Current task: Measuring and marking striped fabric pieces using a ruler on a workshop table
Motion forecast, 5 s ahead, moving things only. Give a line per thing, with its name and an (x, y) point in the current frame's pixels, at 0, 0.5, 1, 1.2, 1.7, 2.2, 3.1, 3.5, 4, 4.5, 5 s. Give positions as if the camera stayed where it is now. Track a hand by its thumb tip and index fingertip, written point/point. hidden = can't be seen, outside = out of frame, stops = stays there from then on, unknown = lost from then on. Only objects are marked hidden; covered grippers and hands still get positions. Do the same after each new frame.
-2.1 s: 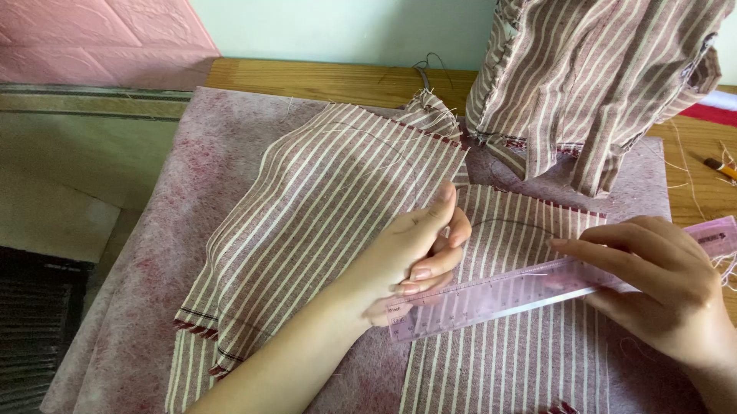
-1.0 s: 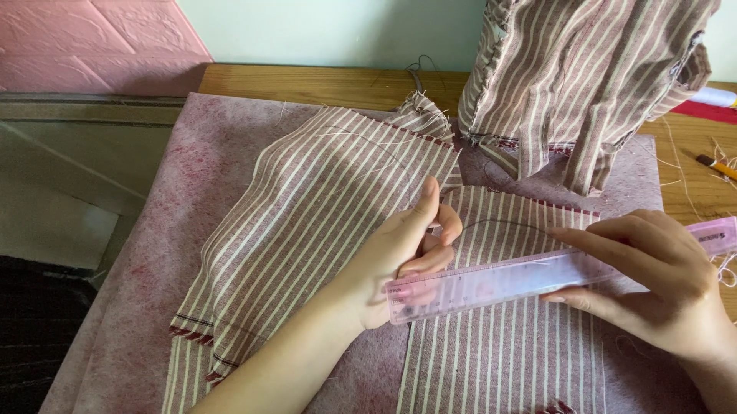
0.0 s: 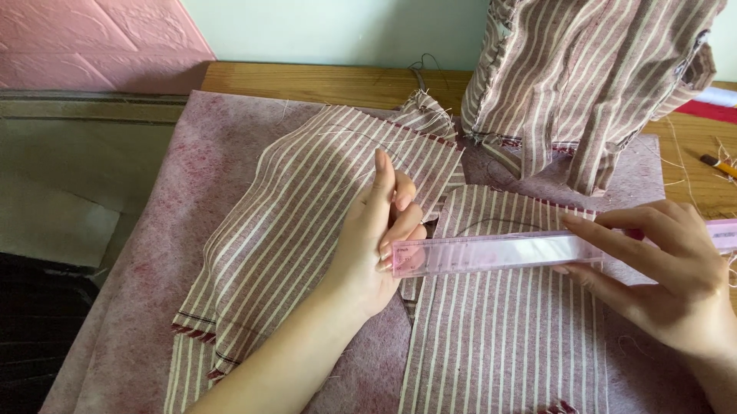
left hand: (378, 161)/(400, 211) (387, 162)/(406, 212) (396, 170)/(412, 221) (382, 166)/(409, 212) (387, 165)/(412, 218) (386, 165)/(413, 213) (389, 167)/(415, 216) (394, 169)/(423, 221) (404, 172)/(429, 227) stops

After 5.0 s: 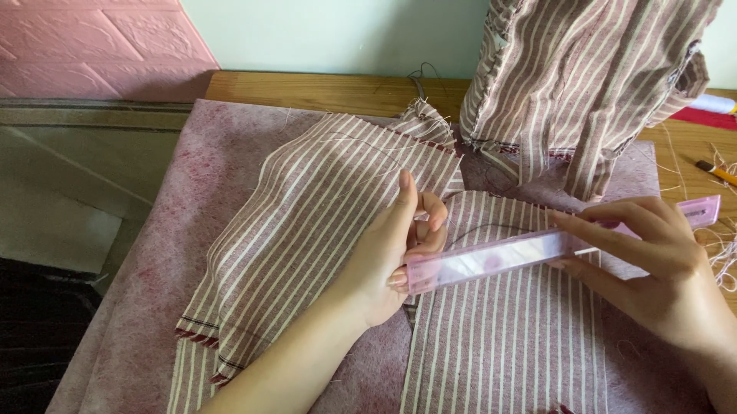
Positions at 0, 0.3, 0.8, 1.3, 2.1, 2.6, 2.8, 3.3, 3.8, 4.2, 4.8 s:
left hand: (408, 178)/(434, 233) (407, 177)/(433, 229) (401, 177)/(429, 228) (399, 175)/(426, 225) (391, 173)/(421, 223) (388, 172)/(421, 222) (388, 173)/(421, 220) (395, 175)/(424, 227) (397, 175)/(425, 228) (400, 175)/(428, 226) (407, 181)/(433, 235)

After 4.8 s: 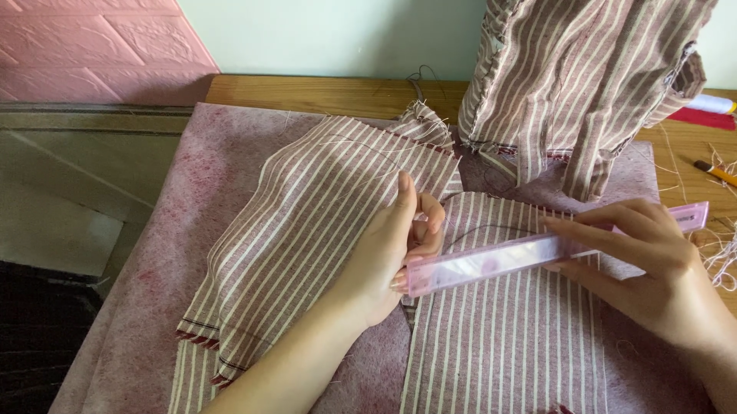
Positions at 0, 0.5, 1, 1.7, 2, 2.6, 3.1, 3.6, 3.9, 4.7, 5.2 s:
left hand: (405, 183)/(431, 236) (406, 180)/(431, 235) (403, 179)/(428, 231) (393, 176)/(417, 218) (392, 176)/(411, 217) (385, 174)/(421, 228) (397, 178)/(429, 235) (398, 178)/(432, 232) (398, 180)/(432, 235) (397, 178)/(430, 230) (399, 181)/(433, 235)

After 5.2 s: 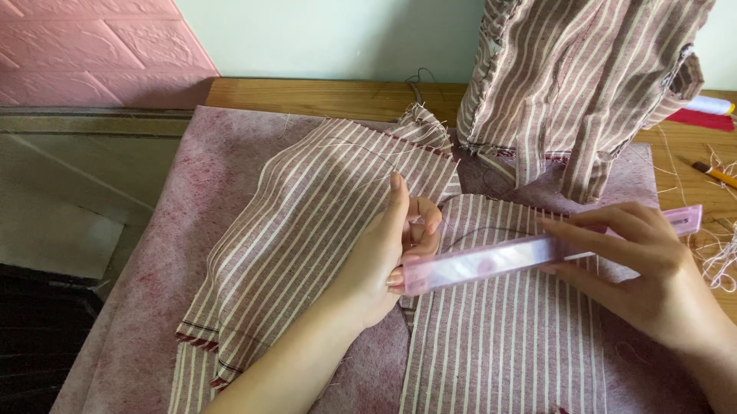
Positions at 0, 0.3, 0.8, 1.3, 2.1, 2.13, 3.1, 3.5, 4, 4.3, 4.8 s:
left hand: (398, 183)/(432, 237) (400, 181)/(430, 239) (396, 183)/(429, 233) (394, 180)/(428, 233) (389, 178)/(423, 233) (390, 178)/(423, 232) stops

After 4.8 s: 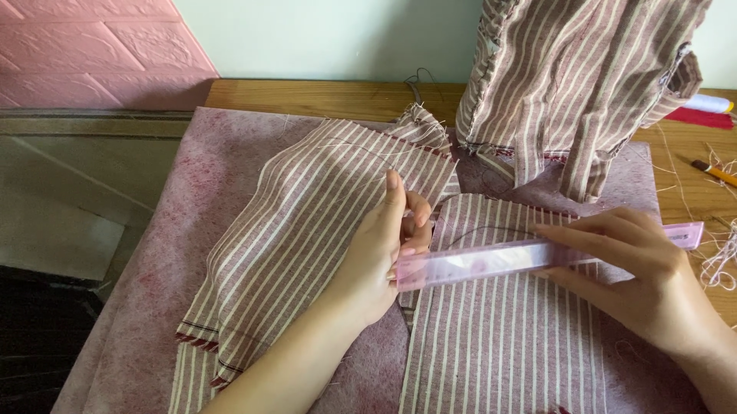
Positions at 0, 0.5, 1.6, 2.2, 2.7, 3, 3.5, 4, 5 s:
translucent pink plastic ruler: (549, 254) (548, 255) (548, 253) (548, 252) (552, 248) (552, 247) (570, 233) (571, 248) (570, 248)
left hand: (389, 181)/(416, 231) (388, 180)/(419, 230) (390, 180)/(418, 228) (390, 180)/(416, 226) (389, 175)/(416, 222) (389, 176)/(416, 223) (378, 178)/(410, 223) (374, 175)/(411, 219) (368, 174)/(407, 219)
right hand: (545, 278)/(541, 229) (544, 278)/(542, 229) (544, 277)/(540, 229) (545, 276)/(542, 227) (550, 273)/(547, 222) (550, 271)/(547, 221) (569, 257)/(582, 204) (563, 265)/(574, 226) (565, 263)/(574, 225)

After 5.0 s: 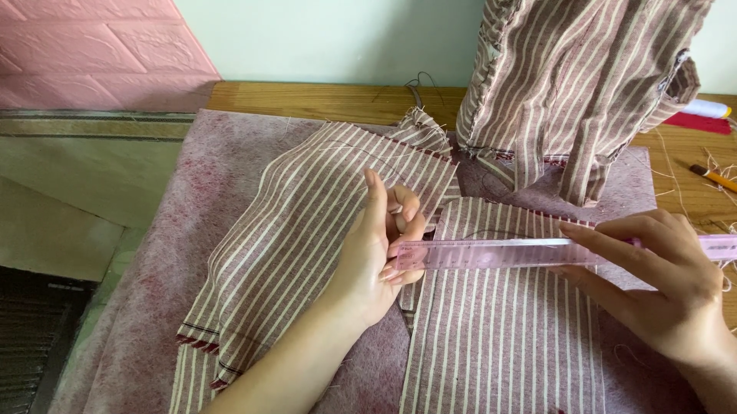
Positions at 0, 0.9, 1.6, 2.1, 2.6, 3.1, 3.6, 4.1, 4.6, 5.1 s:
translucent pink plastic ruler: (570, 252) (569, 252) (566, 262) (566, 261) (570, 253) (562, 259) (553, 263) stops
right hand: (564, 267)/(574, 229) (564, 270)/(572, 229) (555, 277)/(561, 237) (555, 278)/(560, 236) (560, 273)/(567, 230) (551, 284)/(551, 235) (542, 283)/(540, 237) stops

